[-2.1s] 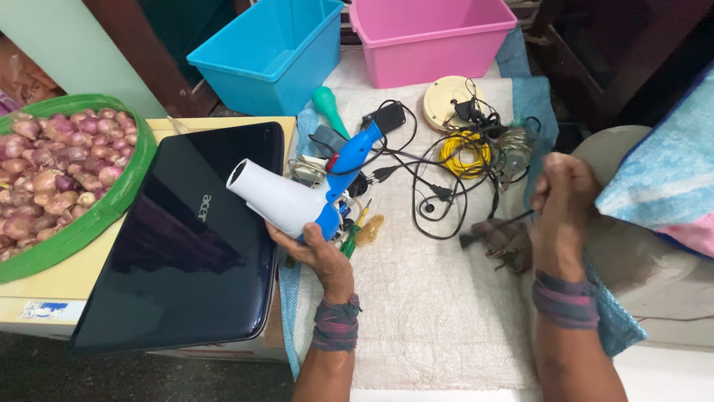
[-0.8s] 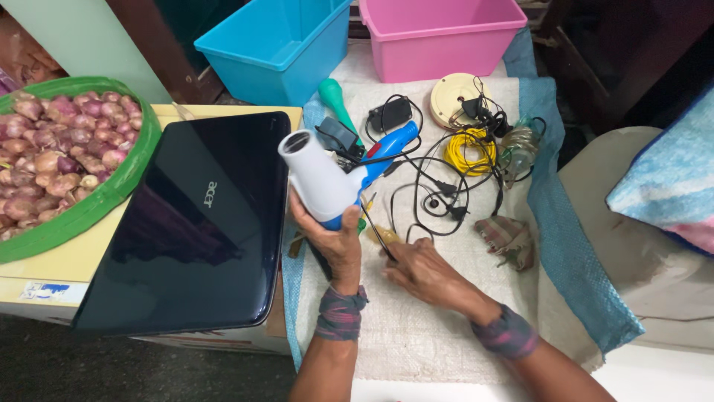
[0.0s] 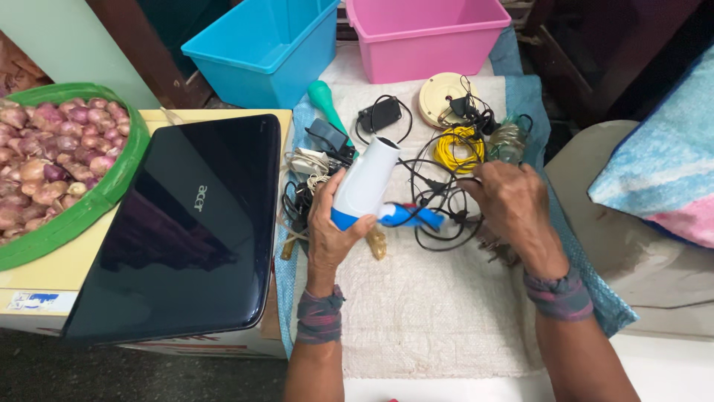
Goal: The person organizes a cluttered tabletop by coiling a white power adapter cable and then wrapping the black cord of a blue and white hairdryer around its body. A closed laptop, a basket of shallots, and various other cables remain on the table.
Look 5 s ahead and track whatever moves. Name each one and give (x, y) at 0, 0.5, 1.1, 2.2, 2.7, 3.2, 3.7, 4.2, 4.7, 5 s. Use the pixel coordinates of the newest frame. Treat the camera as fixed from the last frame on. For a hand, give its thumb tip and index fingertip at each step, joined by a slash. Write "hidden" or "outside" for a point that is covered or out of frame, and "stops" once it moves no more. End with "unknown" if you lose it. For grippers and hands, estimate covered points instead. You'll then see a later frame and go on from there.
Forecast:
blue and white hairdryer with black cord: (368, 199) (372, 193) (368, 197) (345, 194) (320, 195) (241, 187) (283, 179) (361, 200) (375, 199) (392, 240)
left hand: (373, 216)/(340, 170) (385, 212)/(342, 169) (340, 211)/(349, 184) (310, 208)/(342, 180) (282, 211)/(318, 179) (218, 221)/(265, 173) (247, 215)/(279, 174) (336, 225)/(326, 194) (380, 218)/(338, 172) (361, 236)/(374, 193)
right hand: (461, 186)/(475, 178) (462, 199)/(469, 192) (395, 203)/(392, 197) (422, 267)/(400, 252) (417, 267)/(409, 267) (447, 292)/(442, 276) (482, 237)/(481, 215) (383, 246)/(381, 223) (449, 232)/(460, 222) (445, 214)/(449, 206)

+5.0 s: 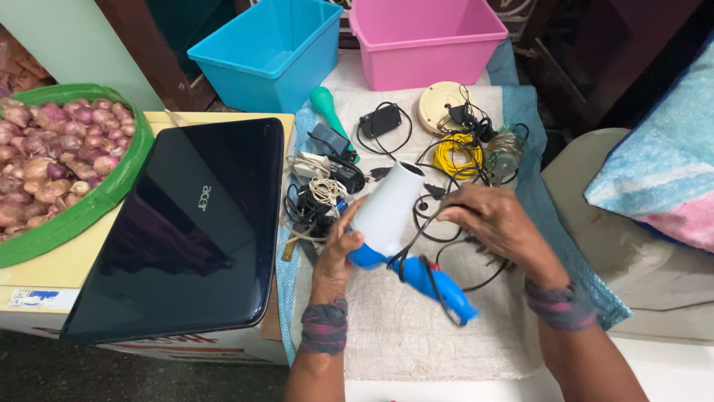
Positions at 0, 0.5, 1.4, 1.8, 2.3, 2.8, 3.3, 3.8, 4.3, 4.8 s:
blue and white hairdryer with black cord: (390, 240) (361, 197) (378, 205) (373, 195) (395, 226) (392, 228) (368, 198) (400, 205) (402, 213) (372, 202)
left hand: (360, 235)/(373, 195) (365, 214)/(325, 189) (351, 216)/(356, 192) (387, 213)/(341, 181) (385, 231)/(374, 187) (364, 226)/(371, 190) (377, 219)/(328, 191) (415, 230)/(373, 182) (402, 224)/(390, 192) (356, 202)/(340, 184)
right hand: (442, 215)/(446, 207) (406, 276)/(408, 269) (408, 257)/(402, 242) (433, 276)/(428, 271) (446, 216)/(452, 202) (431, 203)/(430, 202) (404, 269)/(395, 255) (436, 257)/(431, 226) (437, 231)/(427, 227) (462, 274)/(448, 269)

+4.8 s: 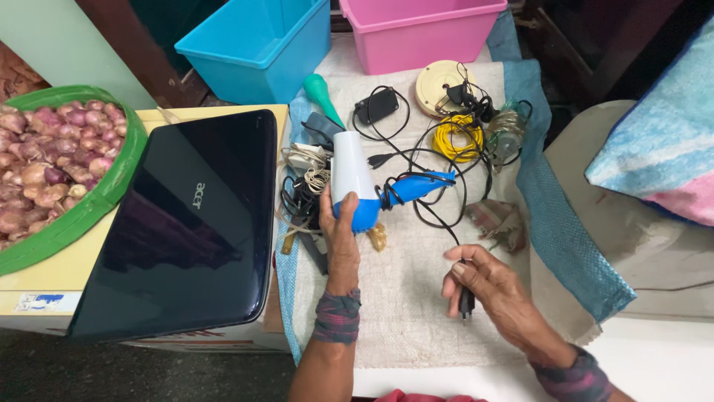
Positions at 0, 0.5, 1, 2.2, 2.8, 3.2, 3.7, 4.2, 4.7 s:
blue and white hairdryer with black cord: (366, 194) (374, 193) (369, 187) (421, 215) (435, 219) (420, 210) (415, 197) (411, 186) (429, 191)
left hand: (349, 195)/(334, 177) (338, 194)/(368, 190) (382, 206)/(328, 180) (380, 203)/(422, 212) (440, 249)/(419, 195) (398, 213)/(420, 207) (408, 227)/(407, 201) (414, 226)/(387, 185) (442, 251)/(406, 186)
right hand: (462, 262)/(447, 258) (429, 252)/(421, 222) (420, 288)/(412, 260) (457, 205)/(449, 213) (463, 202)/(456, 213) (471, 197)/(463, 198) (437, 208)/(441, 196) (432, 208)/(436, 193) (459, 203)/(468, 181)

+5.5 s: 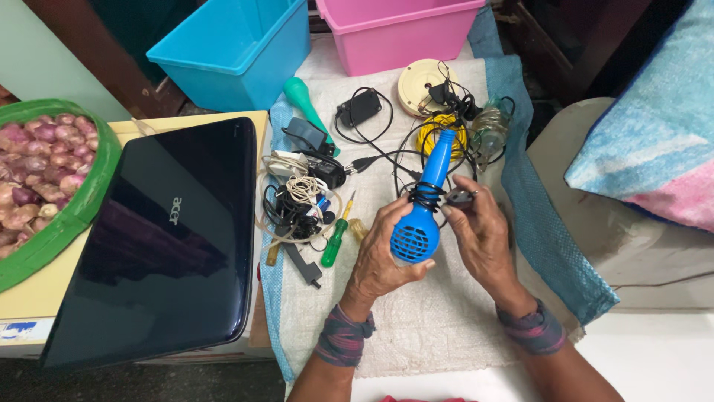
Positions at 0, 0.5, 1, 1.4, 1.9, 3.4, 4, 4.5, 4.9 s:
blue and white hairdryer with black cord: (423, 203) (420, 201) (393, 217) (397, 218) (400, 227) (398, 231) (400, 232) (404, 237) (399, 238)
left hand: (433, 263)/(407, 202) (433, 266)/(409, 202) (388, 218)/(376, 203) (389, 218)/(380, 210) (388, 220)/(383, 218) (391, 239)/(386, 232) (390, 236)/(387, 233) (393, 235)/(391, 234) (387, 238)/(383, 238)
right hand: (446, 211)/(456, 181) (441, 218)/(450, 190) (407, 241)/(404, 216) (410, 239)/(410, 226) (404, 245)/(417, 238) (405, 244)/(418, 234) (409, 244)/(421, 234) (410, 244)/(423, 238) (404, 252)/(412, 233)

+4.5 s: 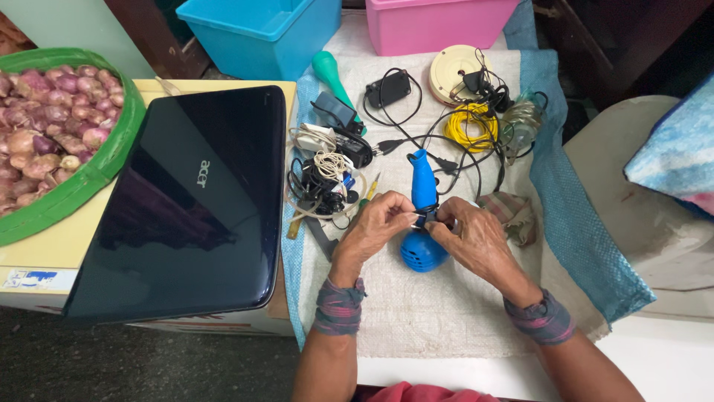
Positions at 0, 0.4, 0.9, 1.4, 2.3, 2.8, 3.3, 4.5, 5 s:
blue and white hairdryer with black cord: (425, 219) (420, 219) (418, 218) (423, 220) (428, 237) (435, 270) (432, 269) (436, 279) (435, 269)
left hand: (414, 216)/(411, 215) (407, 219)/(403, 218) (406, 214)/(402, 211) (405, 215)/(406, 204) (410, 221)/(412, 206) (412, 231)/(411, 216) (401, 242)/(394, 228) (422, 272)/(412, 246) (423, 265)/(422, 243)
right hand: (433, 227)/(444, 222) (426, 233)/(436, 215) (421, 232)/(426, 205) (430, 235)/(434, 211) (434, 240)/(443, 226) (431, 243)/(445, 234) (450, 226)/(451, 221) (452, 264)/(450, 235) (450, 268)/(464, 242)

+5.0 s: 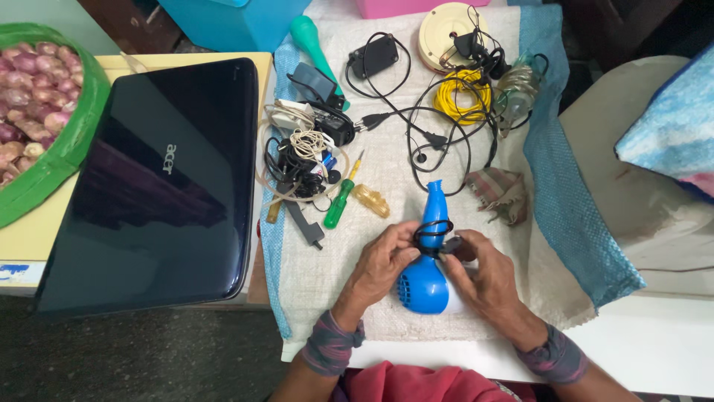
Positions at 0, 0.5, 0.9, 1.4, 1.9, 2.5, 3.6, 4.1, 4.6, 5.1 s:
blue and white hairdryer with black cord: (428, 259) (425, 262) (423, 265) (427, 268) (425, 272) (427, 278) (426, 266) (418, 260) (416, 263) (429, 326)
left hand: (417, 253)/(416, 230) (409, 237)/(408, 234) (407, 237)/(407, 234) (405, 242)/(411, 239) (407, 238)/(408, 240) (408, 243)/(410, 243) (416, 269)/(402, 215) (400, 250)/(421, 225) (419, 265)/(399, 207) (434, 317)/(426, 272)
right hand: (444, 258)/(459, 231) (435, 259)/(446, 221) (436, 271)/(436, 234) (443, 275)/(424, 239) (448, 271)/(423, 239) (433, 274)/(426, 244) (446, 251)/(453, 219) (447, 242)/(467, 212) (444, 268)/(437, 244) (458, 319)/(457, 276)

